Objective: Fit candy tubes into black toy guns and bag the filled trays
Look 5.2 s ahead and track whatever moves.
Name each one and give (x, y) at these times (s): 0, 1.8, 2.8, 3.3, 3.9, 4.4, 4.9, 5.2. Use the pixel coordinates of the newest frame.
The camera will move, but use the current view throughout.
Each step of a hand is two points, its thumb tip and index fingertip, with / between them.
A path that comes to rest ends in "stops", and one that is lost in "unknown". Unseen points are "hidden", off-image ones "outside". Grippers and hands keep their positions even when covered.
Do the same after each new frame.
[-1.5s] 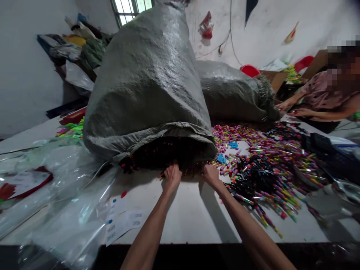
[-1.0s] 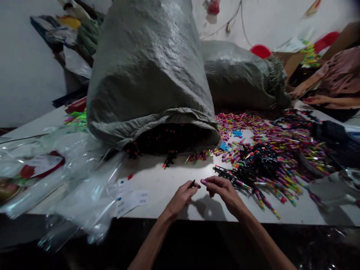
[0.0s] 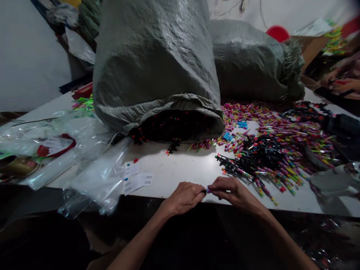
black toy gun: (173, 146) (169, 194) hidden hidden (189, 207) (200, 201) (201, 198) (207, 198)
candy tube with purple cap: hidden (196, 170) hidden hidden (195, 210) (206, 202) (208, 200) (212, 199)
left hand: (203, 194)/(203, 203) (174, 188)/(179, 176) unknown
right hand: (214, 192)/(208, 193) (192, 167)/(195, 172) unknown

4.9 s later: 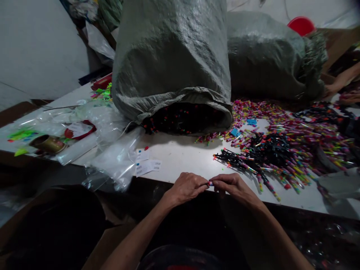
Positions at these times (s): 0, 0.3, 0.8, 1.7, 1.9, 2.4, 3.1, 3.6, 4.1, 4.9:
black toy gun: (206, 184) (211, 185) (215, 161) (215, 161) hidden hidden hidden hidden hidden hidden
black toy gun: hidden hidden hidden (171, 123) (173, 145) (172, 160) (176, 160) (184, 160) (216, 164) hidden
candy tube with purple cap: hidden hidden hidden (188, 170) (188, 170) (192, 157) (188, 174) (195, 177) hidden hidden
left hand: (208, 187)/(206, 192) (213, 188)/(213, 186) (190, 143)/(192, 142) (176, 127)/(175, 121) (174, 137)/(170, 134) (173, 149)/(172, 151) (176, 145)/(176, 148) (187, 148)/(187, 152) unknown
right hand: (215, 183)/(209, 186) (216, 184)/(212, 187) (221, 148)/(220, 149) (210, 145)/(209, 144) (205, 153)/(203, 148) (193, 159)/(193, 161) (188, 175)/(186, 174) (194, 182)/(191, 176) (230, 165)/(229, 163) (204, 164)/(204, 171)

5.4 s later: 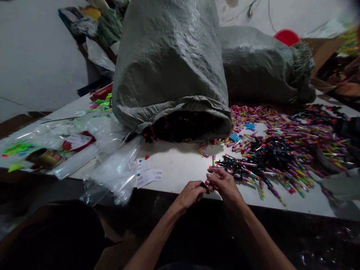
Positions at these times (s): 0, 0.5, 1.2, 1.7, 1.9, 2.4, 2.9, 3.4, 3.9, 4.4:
black toy gun: (202, 190) (205, 192) (220, 171) hidden hidden hidden hidden hidden hidden hidden
black toy gun: hidden hidden hidden hidden (176, 153) (193, 178) (202, 181) (215, 186) (199, 165) (199, 165)
candy tube with purple cap: hidden hidden hidden hidden (198, 159) (207, 167) (213, 177) (223, 185) hidden hidden
black toy gun: hidden hidden hidden hidden (181, 150) (181, 150) (181, 150) (181, 150) (179, 148) (182, 158)
left hand: (206, 191)/(210, 193) (208, 195)/(210, 199) (188, 143)/(189, 138) (182, 146)/(184, 143) (178, 157)/(180, 155) (200, 171)/(201, 176) (206, 182)/(210, 182) (217, 189)/(218, 189) (182, 152)/(179, 148) (184, 155)/(181, 150)
right hand: (208, 175)/(210, 171) (210, 177)/(213, 173) (239, 148)/(245, 143) (199, 160)/(198, 159) (198, 162)/(198, 161) (208, 165)/(208, 167) (214, 175)/(208, 174) (222, 182)/(221, 188) (214, 149)/(212, 148) (199, 154)/(199, 152)

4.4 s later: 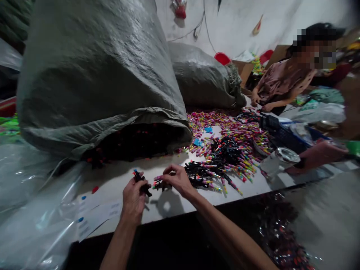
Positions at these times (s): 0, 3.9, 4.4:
black toy gun: (142, 184) (160, 187) (161, 173)
candy tube with purple cap: (161, 178) (177, 197) (173, 189)
black lattice tray: hidden (156, 211) (164, 203)
left hand: (147, 178)/(143, 173) (163, 210)/(158, 192) (164, 204)/(157, 193)
right hand: (163, 172)/(163, 171) (176, 200)/(181, 198) (174, 192)/(174, 192)

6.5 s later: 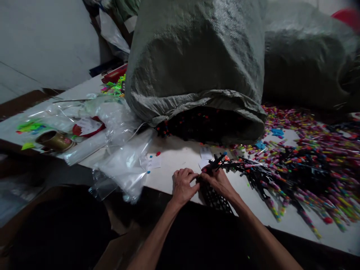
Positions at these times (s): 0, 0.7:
black toy gun: (215, 164) (228, 152)
left hand: (199, 182)/(200, 176) (200, 174)/(200, 171)
right hand: (202, 174)/(201, 174) (247, 164)/(244, 164)

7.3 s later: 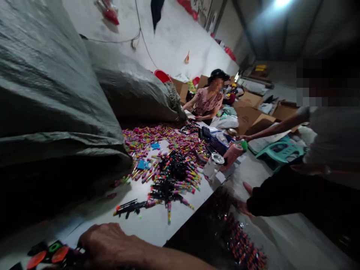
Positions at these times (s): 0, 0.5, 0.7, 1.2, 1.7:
black toy gun with candy tube: (131, 208) (137, 203) (132, 211) (120, 211) (107, 210)
right hand: (83, 265)/(93, 249) (151, 218)/(154, 207) (153, 210)/(156, 208) (134, 226)/(133, 224) (91, 238)/(93, 236)

